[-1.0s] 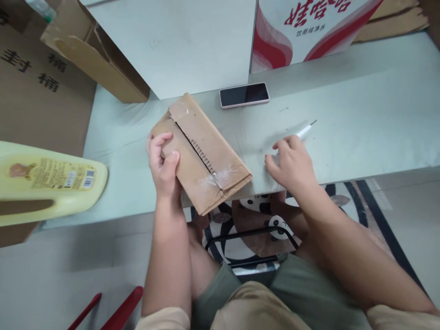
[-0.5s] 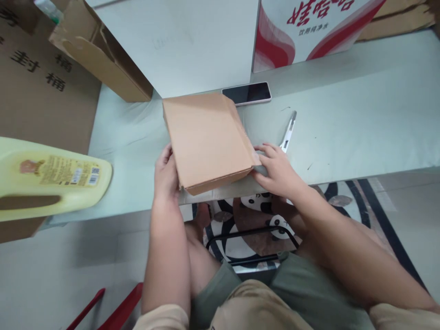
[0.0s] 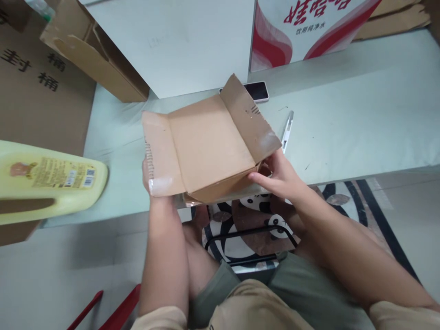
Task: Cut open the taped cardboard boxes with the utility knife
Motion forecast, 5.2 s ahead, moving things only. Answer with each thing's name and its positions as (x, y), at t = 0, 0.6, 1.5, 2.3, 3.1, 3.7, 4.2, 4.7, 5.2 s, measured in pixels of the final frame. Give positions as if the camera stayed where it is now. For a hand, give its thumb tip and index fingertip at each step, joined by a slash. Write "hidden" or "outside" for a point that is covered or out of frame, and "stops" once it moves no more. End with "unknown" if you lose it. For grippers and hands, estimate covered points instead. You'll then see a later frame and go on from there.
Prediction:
small brown cardboard box: (210, 147) (214, 135) (223, 139) (195, 132) (401, 29) outside (393, 13) stops
small brown cardboard box: (96, 53) (96, 53) (96, 53) (96, 53) (96, 53) (96, 53) (96, 53) (95, 53) (104, 81)
right hand: (246, 173)/(248, 142) (253, 158)/(262, 152) (274, 136)/(272, 147) (271, 140)/(270, 136) (380, 120)/(379, 135) outside (304, 113)/(304, 112) (121, 102)/(110, 96) (107, 105)/(104, 106)

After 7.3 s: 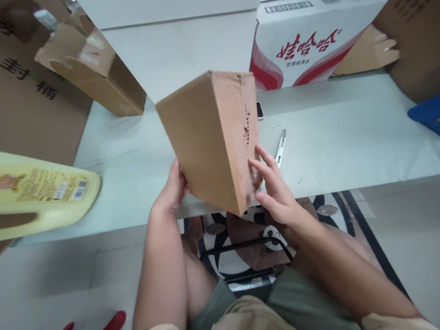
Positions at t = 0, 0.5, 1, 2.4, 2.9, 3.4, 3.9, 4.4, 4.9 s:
small brown cardboard box: (212, 139) (219, 158) (212, 161) (220, 156) (221, 156) (221, 156) (217, 157) (209, 154) (210, 146)
white utility knife: (280, 148) (280, 148) (280, 148) hidden (273, 203) (291, 215) (279, 200) (306, 159) (277, 156)
left hand: (173, 153)/(192, 165) (180, 152)/(180, 145) (193, 162)/(187, 144) (191, 164)/(190, 144) unknown
right hand: (254, 197)/(246, 162) (249, 203)/(237, 182) (270, 162)/(268, 152) unknown

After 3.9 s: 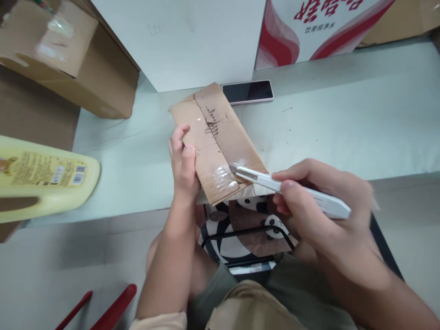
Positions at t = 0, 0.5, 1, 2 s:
small brown cardboard box: (219, 142) (211, 139) (210, 129) (231, 120)
white utility knife: (290, 191) (330, 141) (286, 142) (292, 138)
left hand: (187, 146)/(188, 127) (178, 147)/(177, 125) (204, 180)/(186, 129) (185, 158)/(193, 132)
right hand: (284, 182)/(278, 194) (328, 152)/(316, 143) (269, 162)/(277, 146) (258, 176)/(255, 174)

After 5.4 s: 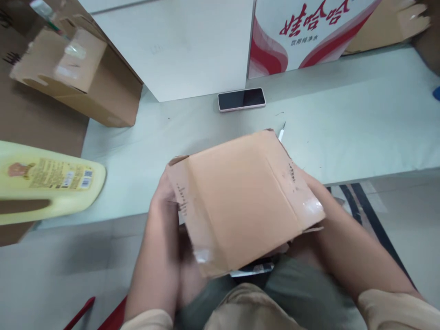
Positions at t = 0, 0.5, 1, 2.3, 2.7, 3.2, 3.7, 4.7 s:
small brown cardboard box: (244, 202) (227, 189) (227, 169) outside (376, 28) stops
small brown cardboard box with shiny tape: (82, 75) (82, 75) (82, 75) (82, 75) (82, 75) (82, 75) (90, 91) (220, 146)
left hand: (188, 158)/(187, 162) (188, 157)/(192, 162) (195, 165)/(192, 154) (165, 141)/(178, 141) (155, 137)/(169, 141) (114, 155)/(126, 156) (70, 185)/(89, 185) (143, 132)/(159, 133)

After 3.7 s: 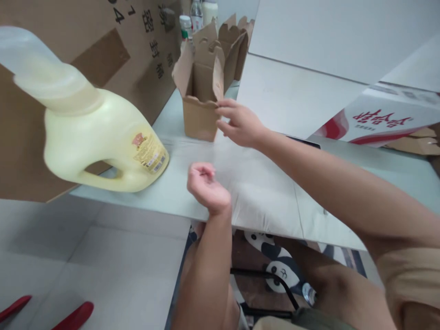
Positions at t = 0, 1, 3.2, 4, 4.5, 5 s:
small brown cardboard box with shiny tape: (201, 92) (296, 179) (283, 188) (278, 191) (294, 203) (315, 218)
white utility knife: (364, 192) (364, 192) (364, 192) (339, 196) outside (399, 214)
left hand: (189, 167)/(208, 175) (278, 151)/(272, 153) (308, 182)/(285, 155) (309, 178)/(286, 160) unknown
right hand: (217, 124)/(210, 122) (343, 207)/(379, 188) (355, 235)/(329, 206) (328, 205)/(329, 205) outside (375, 211)/(355, 194)

